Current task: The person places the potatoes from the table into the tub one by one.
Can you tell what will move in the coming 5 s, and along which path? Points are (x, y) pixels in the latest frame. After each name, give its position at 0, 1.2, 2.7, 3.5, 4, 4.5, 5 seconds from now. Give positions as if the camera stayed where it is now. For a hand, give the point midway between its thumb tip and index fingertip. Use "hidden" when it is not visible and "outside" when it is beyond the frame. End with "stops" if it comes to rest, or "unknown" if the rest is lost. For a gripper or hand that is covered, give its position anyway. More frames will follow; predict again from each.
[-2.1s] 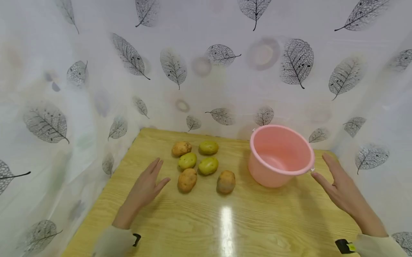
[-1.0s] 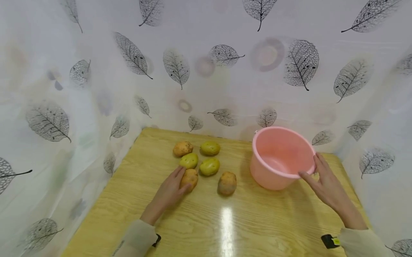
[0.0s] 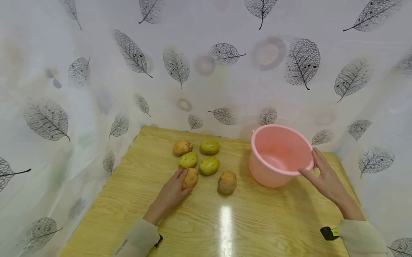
golden brown potato: (189, 179) (190, 175) (217, 144) (249, 140) (271, 141) (288, 147) (290, 153)
left hand: (189, 179) (189, 175) (218, 143) (252, 139) (276, 141) (291, 147) (293, 153)

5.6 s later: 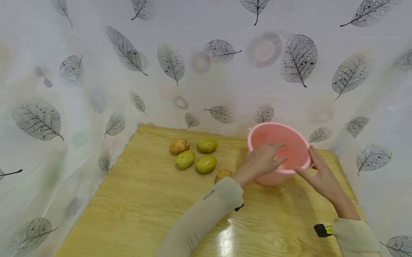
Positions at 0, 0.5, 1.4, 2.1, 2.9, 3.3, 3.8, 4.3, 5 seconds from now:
golden brown potato: (276, 153) (267, 154) stops
left hand: (286, 151) (246, 148) (192, 145) (176, 147) (179, 157) (181, 159) stops

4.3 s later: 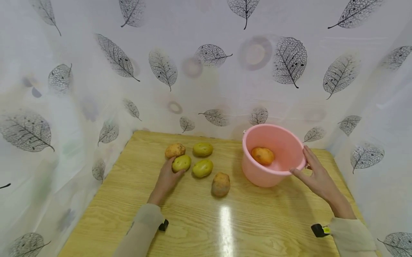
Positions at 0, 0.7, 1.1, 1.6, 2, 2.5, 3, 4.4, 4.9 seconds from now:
yellow-green potato: (182, 163) (181, 163) (179, 159) (177, 150) (177, 141) (175, 135) (181, 134) (238, 136) (253, 138)
left hand: (179, 163) (179, 163) (177, 158) (176, 149) (175, 140) (173, 135) (180, 134) (238, 135) (255, 139)

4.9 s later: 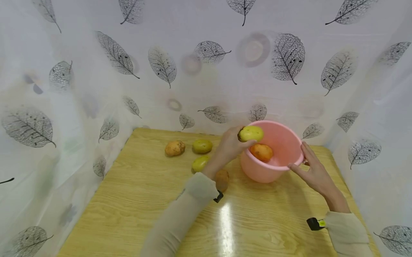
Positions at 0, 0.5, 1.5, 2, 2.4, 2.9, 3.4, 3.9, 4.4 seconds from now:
yellow-green potato: (251, 134) (262, 139) (270, 163) stops
left hand: (253, 136) (262, 136) (248, 138) (235, 140) (223, 142) (218, 151) (216, 167) (215, 176) (217, 179)

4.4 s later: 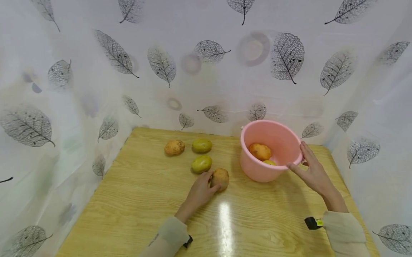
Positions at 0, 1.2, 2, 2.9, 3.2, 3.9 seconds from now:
brown potato with a gray patch: (220, 179) (222, 179) (219, 171) (217, 146) (216, 138) (215, 135)
left hand: (217, 178) (221, 179) (218, 169) (216, 145) (216, 139) (214, 135)

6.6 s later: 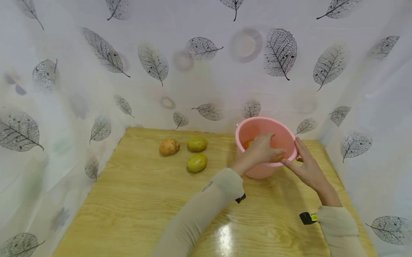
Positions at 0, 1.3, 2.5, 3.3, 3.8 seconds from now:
brown potato with a gray patch: (277, 156) (269, 151) stops
left hand: (280, 142) (249, 133) (198, 138) (192, 149) (192, 157)

